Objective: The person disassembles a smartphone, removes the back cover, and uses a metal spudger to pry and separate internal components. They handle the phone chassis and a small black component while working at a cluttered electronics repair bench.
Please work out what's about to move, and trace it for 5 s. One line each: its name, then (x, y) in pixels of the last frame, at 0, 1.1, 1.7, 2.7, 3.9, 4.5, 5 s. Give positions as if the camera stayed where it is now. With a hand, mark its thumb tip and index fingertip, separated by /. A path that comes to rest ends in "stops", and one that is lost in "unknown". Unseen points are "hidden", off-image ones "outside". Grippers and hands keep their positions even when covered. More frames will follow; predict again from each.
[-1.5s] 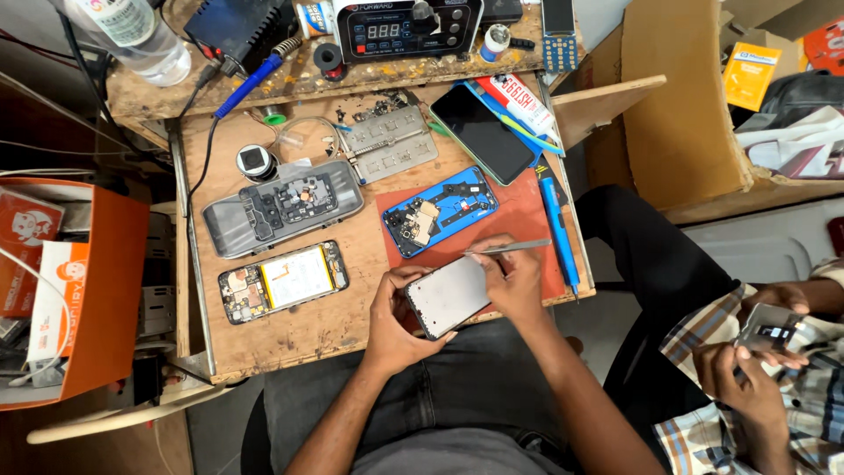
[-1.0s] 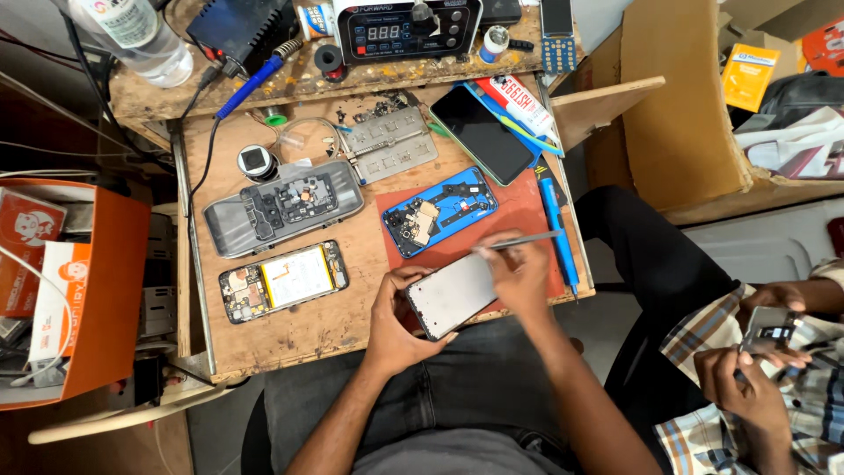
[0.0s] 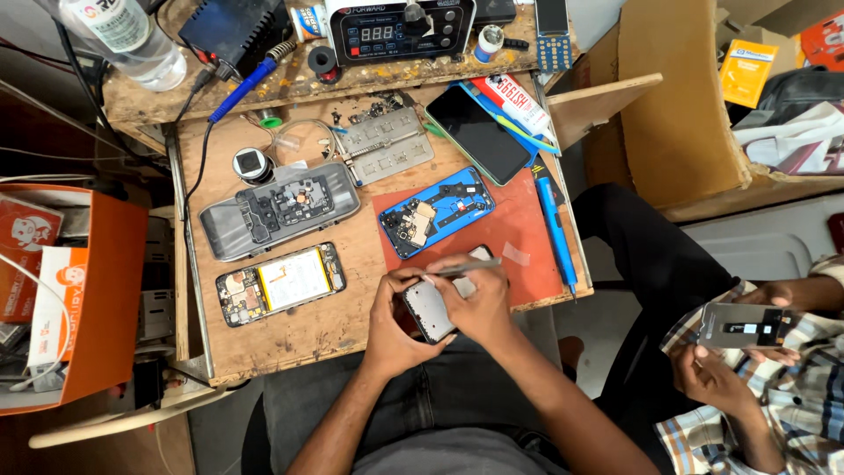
metal tweezers: (463, 268) (487, 249) (524, 240) (529, 243) (475, 289) (477, 286) (418, 342)
right hand: (440, 271)/(443, 265) (454, 262)/(461, 259) (485, 243)/(492, 242) (493, 240)/(496, 235) (434, 297)/(433, 284) (439, 291)/(438, 282) (437, 326)/(405, 291)

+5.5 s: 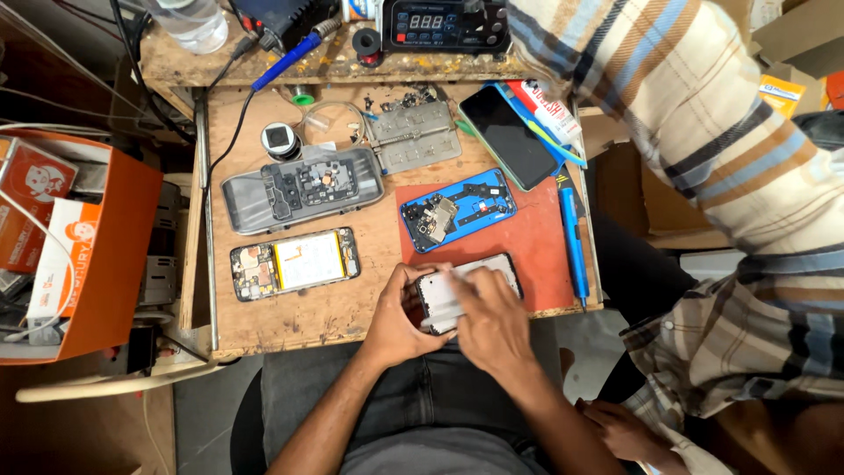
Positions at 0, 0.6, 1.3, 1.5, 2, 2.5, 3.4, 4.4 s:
metal tweezers: (448, 309) (502, 285) (503, 280) (505, 277) (524, 264) (542, 257) (505, 265) (505, 259)
right hand: (467, 310)/(449, 266) (508, 283)/(494, 257) (469, 277)/(467, 274) (469, 274)/(467, 270) (483, 262)/(481, 261) (510, 253)/(509, 256) (471, 271)/(470, 270) (495, 269)/(495, 257)

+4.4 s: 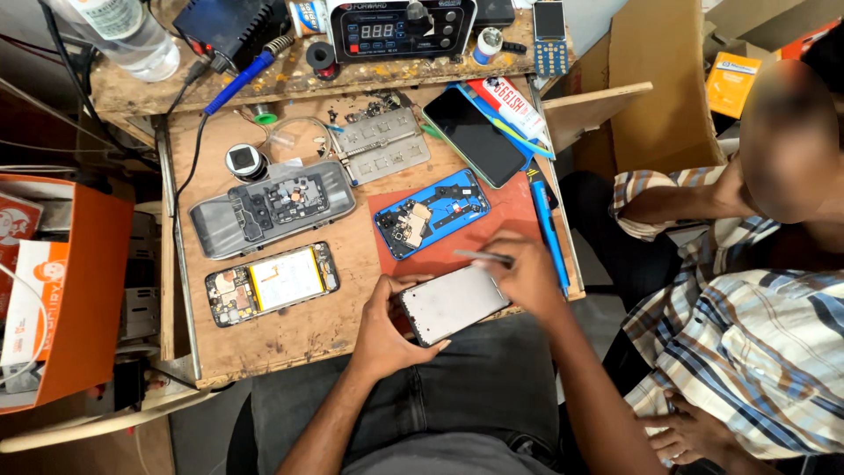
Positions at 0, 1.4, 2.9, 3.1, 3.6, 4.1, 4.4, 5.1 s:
phone chassis with silver plate: (452, 303) (449, 302) (427, 304) (428, 306) (428, 311) stops
metal tweezers: (483, 256) (469, 274) (542, 252) (516, 262) (508, 269) (511, 266) (508, 268) (491, 264)
left hand: (447, 341)/(410, 295) (443, 338)/(407, 292) (431, 336)/(387, 274) (429, 344)/(387, 277) (431, 347)/(395, 284) stops
right hand: (474, 266)/(473, 254) (479, 274)/(462, 263) (507, 250)/(502, 242) (491, 264)/(488, 254) (473, 269)/(475, 261) (473, 267)/(473, 260) (470, 269)/(472, 263) (459, 269)/(459, 264)

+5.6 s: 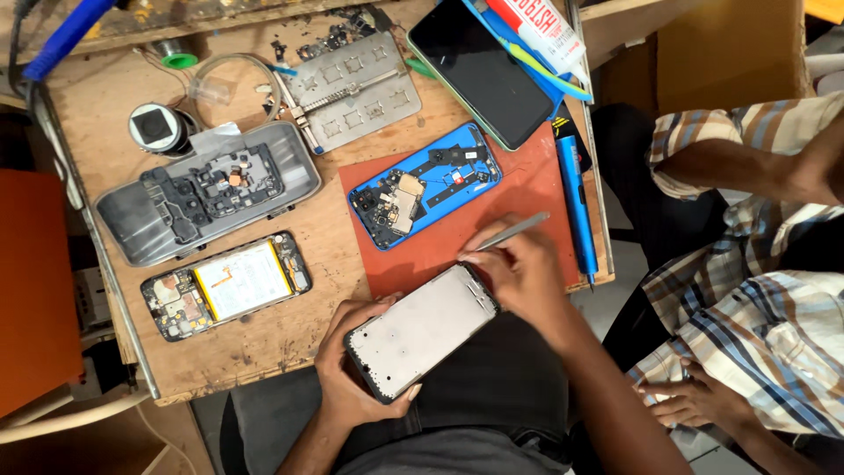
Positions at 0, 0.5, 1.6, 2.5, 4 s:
metal tweezers: (506, 235) (502, 248) (495, 330) (486, 287) (447, 313)
right hand: (466, 255)/(463, 251) (464, 257)/(462, 253) (448, 293)/(467, 301) (439, 281)/(450, 279) (409, 308)/(404, 309)

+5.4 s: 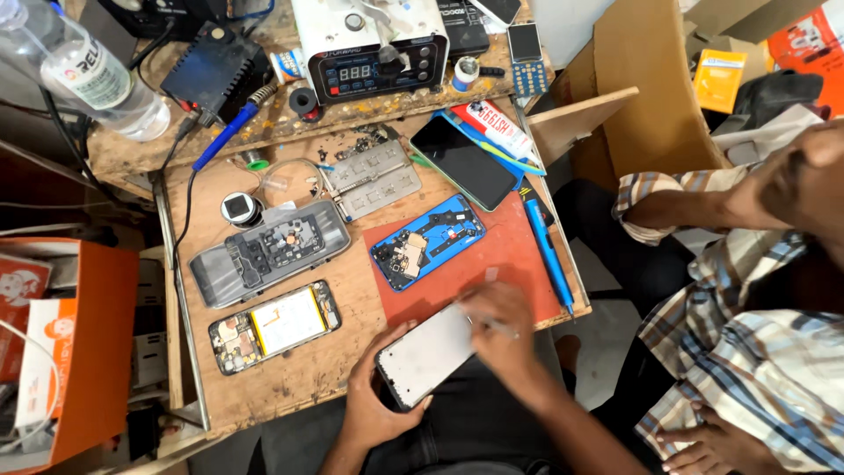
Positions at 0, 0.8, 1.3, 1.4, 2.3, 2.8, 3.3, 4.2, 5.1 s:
phone chassis with silver plate: (430, 354) (430, 369) (386, 337) (385, 334) (383, 331) (384, 331) (385, 332) (385, 326) (389, 334)
metal tweezers: (491, 323) (564, 311) (525, 325) (500, 327) (485, 314) (486, 315) (488, 315) (471, 297) (384, 298)
left hand: (425, 397)/(403, 327) (442, 398)/(417, 326) (393, 337)/(368, 298) (392, 335)/(368, 298) (389, 332)/(370, 301) (392, 335)/(373, 306) (391, 335)/(372, 308) (394, 330)/(386, 311) (402, 341)/(395, 317)
right hand: (462, 307)/(458, 306) (517, 306)/(519, 295) (482, 316)/(479, 306) (468, 319)/(464, 306) (459, 311)/(462, 307) (458, 310)/(461, 306) (460, 308)/(461, 304) (444, 297)/(443, 295) (377, 305)/(380, 296)

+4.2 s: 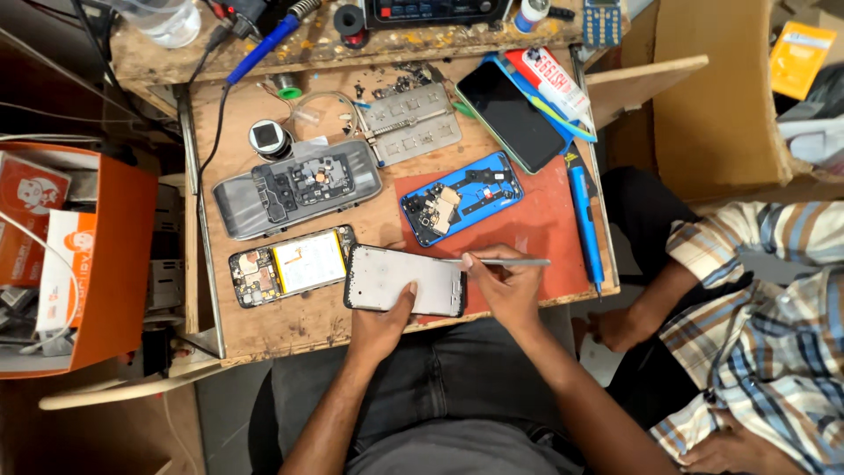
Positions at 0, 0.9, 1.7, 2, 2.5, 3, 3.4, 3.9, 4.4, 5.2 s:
phone chassis with silver plate: (405, 281) (408, 289) (410, 288) (426, 289) (417, 280) stops
metal tweezers: (498, 261) (410, 252) (454, 279) (538, 259) (468, 249) (454, 262) (449, 266) (449, 269) (442, 277) (439, 287)
left hand: (413, 286)/(407, 265) (422, 298)/(416, 272) (420, 299)/(409, 259) (430, 296)/(426, 242) (417, 273)/(416, 243) (419, 270)/(418, 250) (418, 270)/(418, 241) (418, 269)/(418, 237) (414, 270)/(413, 235) (412, 272)/(409, 242)
right hand: (470, 259)/(470, 256) (402, 258)/(405, 250) (444, 275)/(451, 270) (508, 256)/(496, 258) (428, 247)/(429, 239) (417, 252)/(421, 245) (411, 255)/(416, 249) (411, 253)/(417, 249) (403, 262)/(409, 258) (395, 268)/(402, 266)

